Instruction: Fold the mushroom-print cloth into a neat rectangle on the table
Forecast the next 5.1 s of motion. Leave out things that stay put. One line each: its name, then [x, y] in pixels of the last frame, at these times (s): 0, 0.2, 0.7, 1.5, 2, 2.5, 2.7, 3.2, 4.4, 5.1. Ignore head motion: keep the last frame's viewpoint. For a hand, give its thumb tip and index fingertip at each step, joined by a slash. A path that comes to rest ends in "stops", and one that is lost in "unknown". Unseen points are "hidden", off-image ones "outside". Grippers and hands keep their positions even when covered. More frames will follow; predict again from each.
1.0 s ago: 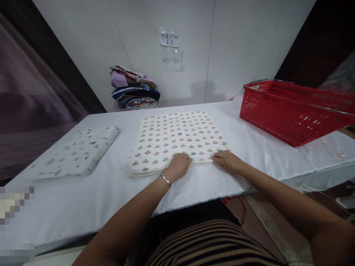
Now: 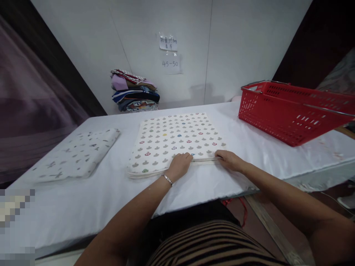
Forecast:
left hand: [187, 161]/[190, 162] [187, 163]/[193, 163] [193, 162]/[192, 164] [192, 162]/[192, 164] [190, 162]/[192, 164] [195, 164]/[195, 164] [196, 163]/[198, 163] [200, 163]/[200, 165] [200, 160]/[199, 162] [199, 159]/[198, 161]
right hand: [220, 159]/[217, 160] [219, 159]/[216, 161] [217, 162]/[213, 161] [215, 161]/[214, 163] [215, 161]/[214, 163] [217, 163]/[215, 164] [217, 163]/[215, 164] [216, 163]/[213, 162] [224, 162]/[217, 158] [234, 162]/[231, 157]

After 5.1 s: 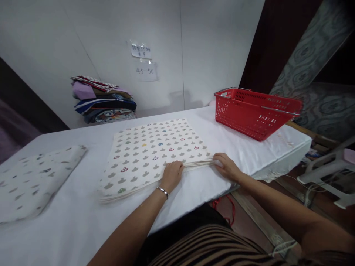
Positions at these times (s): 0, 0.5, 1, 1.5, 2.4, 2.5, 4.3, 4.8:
mushroom-print cloth: [155, 149] [156, 149] [156, 149] [156, 149] [155, 149] [155, 149] [164, 152] [159, 153]
right hand: [216, 164]/[212, 159] [214, 164]/[211, 162] [215, 162]/[211, 163] [216, 165]/[211, 164] [195, 153]/[192, 147] [193, 149]/[192, 143] [151, 142]/[152, 137] [192, 167]/[183, 159]

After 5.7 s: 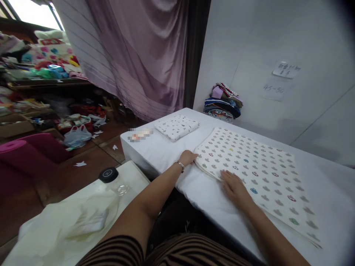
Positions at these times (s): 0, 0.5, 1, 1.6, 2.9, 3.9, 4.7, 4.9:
mushroom-print cloth: [243, 165] [244, 164] [243, 164] [243, 163] [245, 158] stops
left hand: [197, 155]/[195, 160] [195, 157]/[193, 153] [200, 166]/[202, 166] [201, 167]/[202, 167] [203, 169]/[206, 169] [217, 174]/[216, 174] [239, 180]/[240, 174] [239, 177]/[240, 169]
right hand: [224, 184]/[220, 175] [219, 185]/[216, 177] [214, 175]/[211, 174] [216, 175]/[212, 170] [288, 216]/[281, 207] [315, 224]/[316, 230] [263, 189]/[259, 182] [260, 184]/[258, 177]

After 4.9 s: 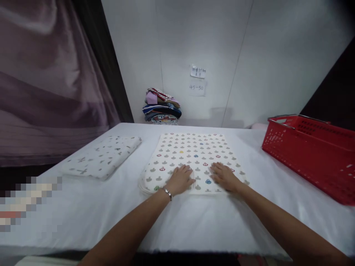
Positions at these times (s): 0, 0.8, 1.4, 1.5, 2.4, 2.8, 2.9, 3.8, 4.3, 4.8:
left hand: [194, 180]/[194, 171] [189, 156]/[187, 151] [189, 145]/[186, 141] [189, 143]/[186, 140] [176, 139]/[172, 135] [171, 145]/[169, 141] [168, 153]/[167, 147] [174, 194]/[176, 189] [184, 189]/[185, 189] [186, 187]/[189, 187]
right hand: [212, 176]/[210, 168] [209, 154]/[209, 151] [200, 143]/[202, 140] [199, 142]/[200, 139] [209, 137]/[212, 134] [218, 146]/[219, 143] [224, 155]/[224, 151] [227, 191]/[221, 187] [211, 188]/[206, 187] [211, 187]/[207, 186]

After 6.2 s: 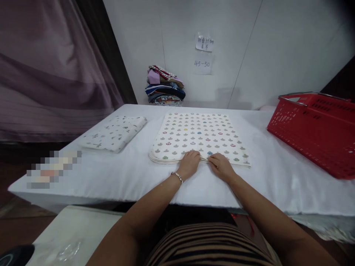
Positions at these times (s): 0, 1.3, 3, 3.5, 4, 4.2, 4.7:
left hand: [200, 159]/[200, 160] [201, 157]/[201, 160] [203, 159]/[203, 161] [199, 166]/[202, 165] [166, 164]/[173, 159] [162, 162]/[170, 157] [162, 162]/[167, 161]
right hand: [210, 162]/[206, 160] [251, 167]/[245, 162] [249, 168]/[243, 164] unknown

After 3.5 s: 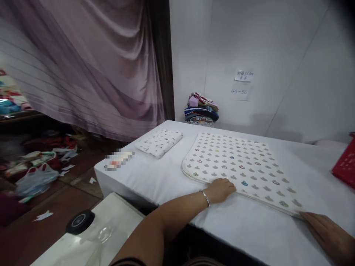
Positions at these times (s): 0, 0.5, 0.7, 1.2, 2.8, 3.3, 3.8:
mushroom-print cloth: [229, 160] [229, 160] [227, 159] [229, 161] [226, 162] [230, 169] [230, 170]
left hand: [230, 192]/[234, 192] [196, 179]/[203, 177] [193, 176]/[200, 174] [193, 177]/[198, 177] [189, 158]/[187, 158] [192, 175]/[188, 175] [196, 144]/[191, 142]

